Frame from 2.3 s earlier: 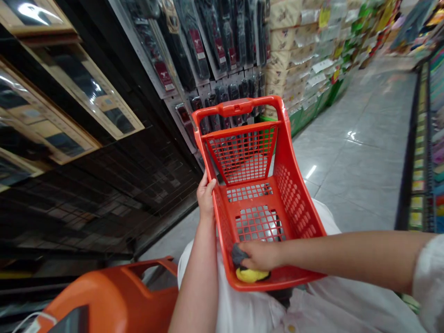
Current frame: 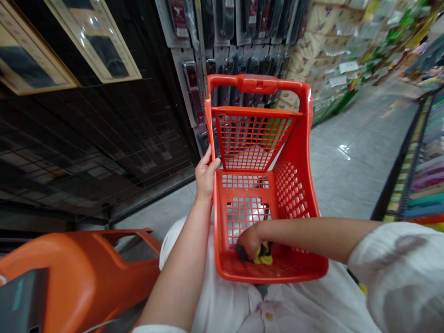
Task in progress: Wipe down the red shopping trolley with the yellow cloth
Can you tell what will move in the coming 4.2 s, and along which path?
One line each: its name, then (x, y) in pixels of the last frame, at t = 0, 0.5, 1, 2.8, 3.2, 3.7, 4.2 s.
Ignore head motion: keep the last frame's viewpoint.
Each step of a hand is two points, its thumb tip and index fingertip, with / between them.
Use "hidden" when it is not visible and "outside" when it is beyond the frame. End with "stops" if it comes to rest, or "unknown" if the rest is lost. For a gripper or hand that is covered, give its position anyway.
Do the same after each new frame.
red shopping trolley: (255, 183) (252, 182) (252, 180) (257, 177) (267, 180) (265, 177) (264, 178)
yellow and grey cloth: (258, 253) (256, 253) hidden (289, 182) (302, 183) (295, 160) (289, 147)
left hand: (221, 158)/(215, 143) (220, 158)/(214, 144) (220, 158)/(215, 144) (230, 156)/(222, 139) (241, 168)/(229, 150) (242, 169)/(238, 140) (239, 171)/(224, 138)

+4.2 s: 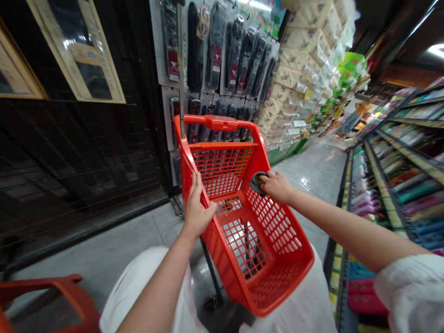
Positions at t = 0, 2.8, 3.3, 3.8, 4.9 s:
yellow and grey cloth: (259, 182) hidden (242, 224) (219, 219) (207, 221)
left hand: (211, 202)/(201, 170) (211, 199)/(212, 178) stops

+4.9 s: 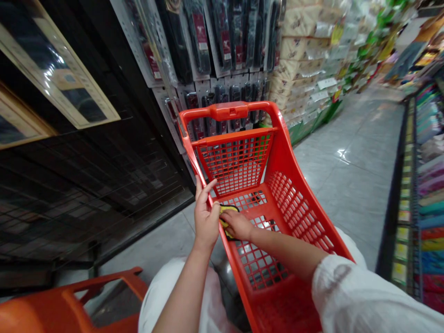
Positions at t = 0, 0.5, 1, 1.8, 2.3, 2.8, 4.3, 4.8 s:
red shopping trolley: (248, 211) (254, 215) (252, 214) (254, 217) (254, 216) (252, 210) (256, 214) (259, 209)
yellow and grey cloth: (229, 218) (267, 173) (286, 181) (316, 250) (302, 226) (280, 168) (318, 268) (285, 186)
left hand: (217, 201)/(217, 182) (217, 201)/(217, 181) (217, 201)/(209, 177) (218, 199)/(209, 175) (219, 199)/(214, 176) (219, 200)/(218, 179) (219, 196)/(206, 172) (221, 192)/(205, 170)
right hand: (225, 226)/(219, 217) (261, 183)/(261, 184) (281, 192)/(282, 192) (314, 247)/(311, 247) (307, 234)/(304, 234) (268, 175)/(268, 174) (328, 291)/(321, 288) (293, 196)/(286, 194)

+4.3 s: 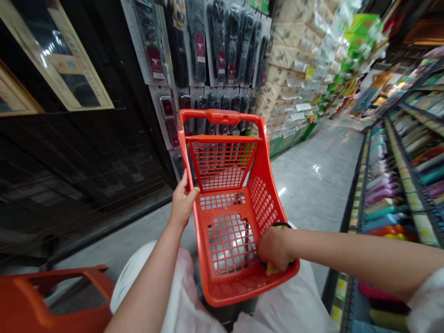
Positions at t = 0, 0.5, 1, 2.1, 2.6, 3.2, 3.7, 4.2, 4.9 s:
red shopping trolley: (230, 205) (233, 202) (230, 199) (229, 180) (239, 177) (233, 181) (215, 186) (219, 184) (218, 178)
yellow and grey cloth: (276, 253) (257, 186) (256, 199) (249, 176) (226, 191) (248, 177) (240, 174) (295, 145) (296, 150)
left hand: (200, 187)/(191, 167) (202, 184)/(191, 165) (198, 181)/(193, 169) (213, 220)/(206, 223) (204, 207)/(190, 219) (188, 211)/(174, 224) (186, 213)/(175, 227) (235, 198)/(222, 209) (229, 194)/(214, 206)
right hand: (281, 270)/(277, 269) (263, 194)/(258, 192) (256, 200)/(253, 196) (253, 182)/(243, 173) (229, 201)/(219, 192) (252, 185)/(242, 179) (240, 184)/(237, 173) (294, 152)/(289, 148) (299, 146)/(298, 138)

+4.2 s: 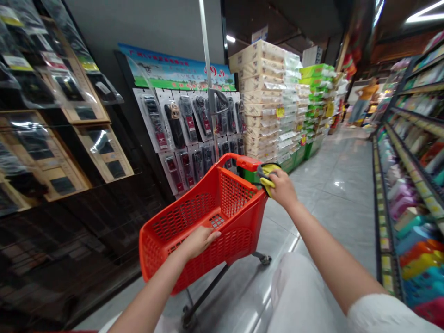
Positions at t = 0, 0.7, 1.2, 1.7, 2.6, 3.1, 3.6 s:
red shopping trolley: (208, 220) (207, 216) (205, 214) (208, 214) (208, 214) (210, 213) (212, 212)
yellow and grey cloth: (267, 177) (271, 180) (273, 174) (263, 196) (279, 180) (276, 182) (273, 183)
left hand: (221, 232)/(214, 244) (216, 228)/(206, 241) (212, 227)/(202, 240) (214, 225)/(205, 239) (213, 227)/(203, 240) (213, 227)/(203, 239) (216, 226)/(205, 237)
right hand: (267, 182)/(264, 179) (272, 177)/(270, 170) (264, 169)/(266, 166) (261, 198)/(260, 193) (271, 181)/(283, 172) unknown

